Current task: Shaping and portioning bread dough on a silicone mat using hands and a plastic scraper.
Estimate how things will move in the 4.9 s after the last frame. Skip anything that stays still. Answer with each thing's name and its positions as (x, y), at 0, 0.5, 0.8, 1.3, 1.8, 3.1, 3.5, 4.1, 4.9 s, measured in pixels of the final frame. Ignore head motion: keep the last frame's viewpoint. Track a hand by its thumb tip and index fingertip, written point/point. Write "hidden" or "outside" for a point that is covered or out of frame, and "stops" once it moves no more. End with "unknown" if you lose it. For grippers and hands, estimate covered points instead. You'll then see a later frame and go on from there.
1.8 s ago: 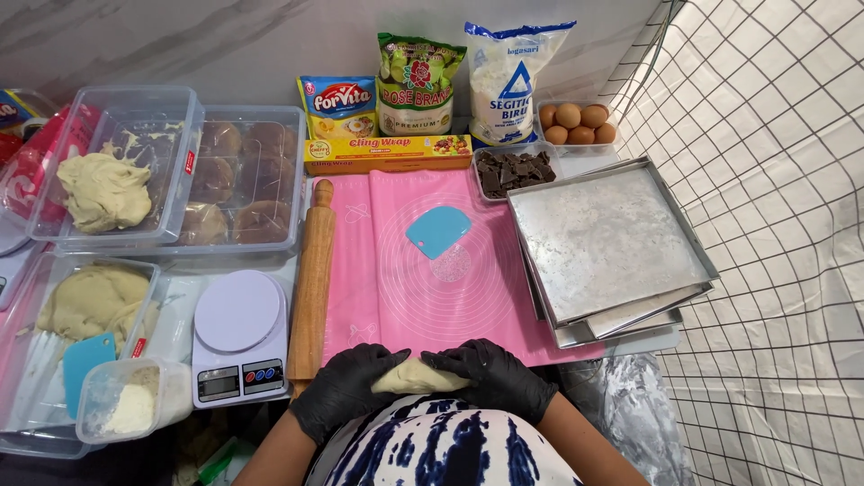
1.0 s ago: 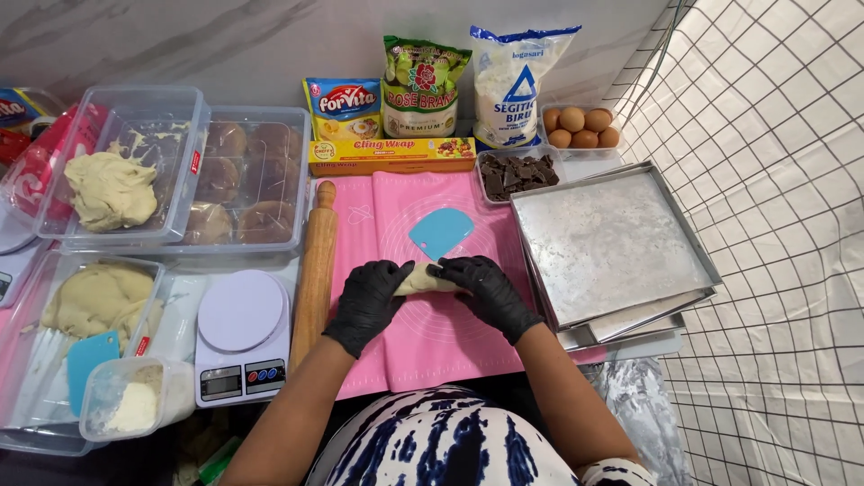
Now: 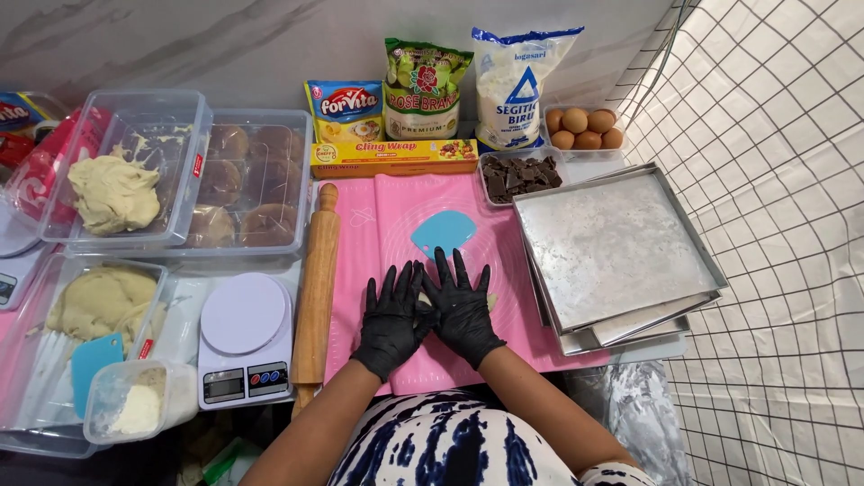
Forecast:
pale bread dough log: (429, 300) (429, 332) (432, 337) (433, 337) (431, 363) (429, 290) (426, 296) (427, 329) (431, 341)
left hand: (435, 315)/(421, 270) (433, 372)/(419, 313) (411, 364)/(410, 316) (419, 363)/(425, 310) (417, 380)/(420, 344) (394, 244)/(392, 224) (423, 262)/(415, 236) (430, 353)/(422, 303) (423, 331)/(419, 288)
right hand: (421, 302)/(417, 268) (417, 362)/(422, 305) (464, 343)/(445, 303) (445, 358)/(439, 303) (441, 383)/(440, 345) (457, 244)/(455, 220) (421, 258)/(419, 229) (415, 345)/(420, 301) (430, 320)/(438, 273)

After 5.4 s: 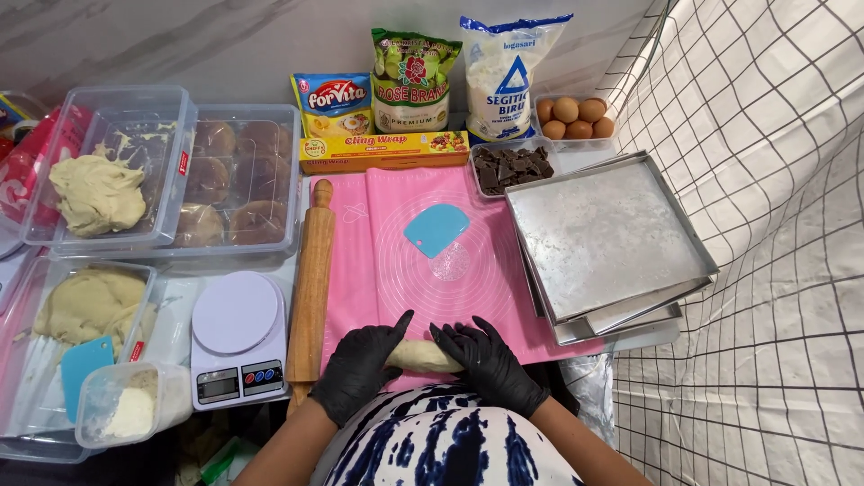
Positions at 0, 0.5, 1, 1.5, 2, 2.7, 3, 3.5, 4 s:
pale bread dough log: (421, 356) (426, 351) (420, 273) (414, 279) (427, 300) (429, 314) (427, 327) (421, 351) (425, 349)
left hand: (397, 370)/(411, 319) (395, 368)/(397, 338) (403, 293)/(404, 254) (352, 249)/(344, 217) (344, 273)/(344, 244) (416, 335)/(414, 286) (411, 358)/(408, 305) (403, 371)/(403, 332) (396, 361)/(401, 324)
right hand: (454, 362)/(433, 332) (462, 373)/(437, 331) (443, 283)/(424, 251) (391, 235)/(395, 199) (377, 334)/(391, 260) (439, 332)/(444, 269) (445, 347)/(445, 302) (448, 362)/(440, 335) (454, 360)/(443, 327)

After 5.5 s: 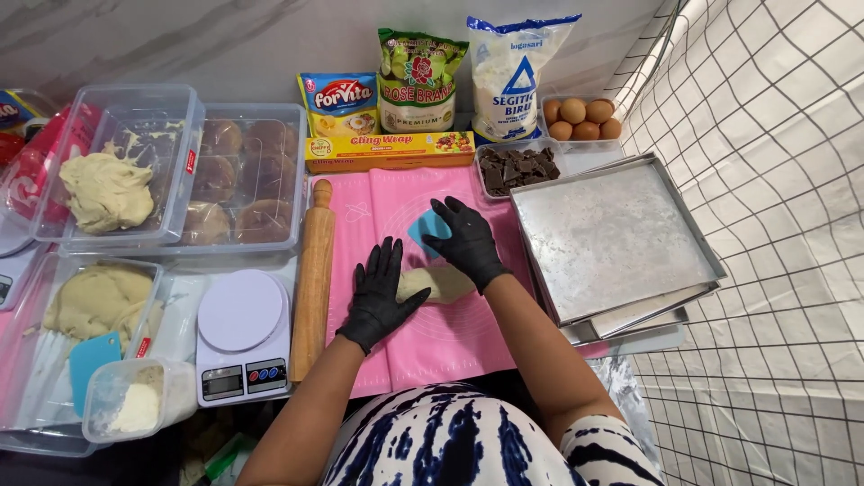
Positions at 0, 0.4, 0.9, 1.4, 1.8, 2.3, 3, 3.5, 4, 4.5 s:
blue plastic dough scraper: (431, 231) (428, 227) (429, 232) (423, 233) (410, 230) (480, 255) (463, 272) (462, 288) (460, 291) (457, 294)
right hand: (424, 237)/(435, 199) (421, 252)/(444, 194) (426, 241)/(441, 198) (413, 250)/(429, 190) (404, 223)/(416, 187) (464, 240)/(482, 211) (461, 256)/(460, 226) (451, 249)/(450, 230) (456, 263)/(456, 241) (438, 244)/(440, 232)

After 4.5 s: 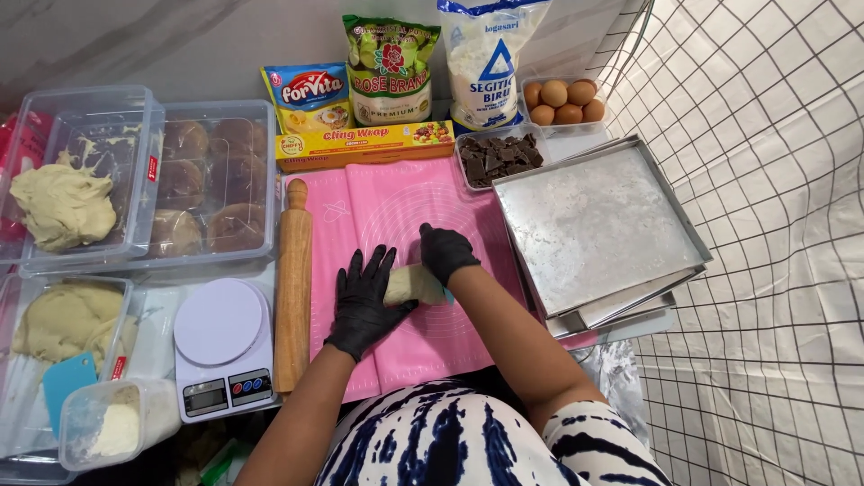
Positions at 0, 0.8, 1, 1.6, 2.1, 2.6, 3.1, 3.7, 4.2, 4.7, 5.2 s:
blue plastic dough scraper: (445, 290) hidden hidden (434, 288) (427, 280) (422, 273) hidden hidden (421, 266) (421, 266) (463, 281)
left hand: (417, 308)/(395, 251) (416, 307)/(393, 250) (417, 307)/(393, 250) (411, 310)/(393, 251) (410, 311)/(395, 253) (404, 309)/(397, 256) (406, 304)/(403, 259) (403, 303)/(399, 261) (404, 300)/(392, 264) (407, 300)/(401, 258) (347, 268)/(363, 240)
right hand: (423, 241)/(425, 228) (423, 226)/(434, 233) (440, 269)/(437, 249) (434, 265)/(432, 246) (417, 264)/(418, 244) (407, 237)/(411, 222) (427, 282)/(418, 253) (414, 263)/(416, 227) (412, 232)/(413, 214) (438, 280)/(418, 257) (467, 262)/(477, 229)

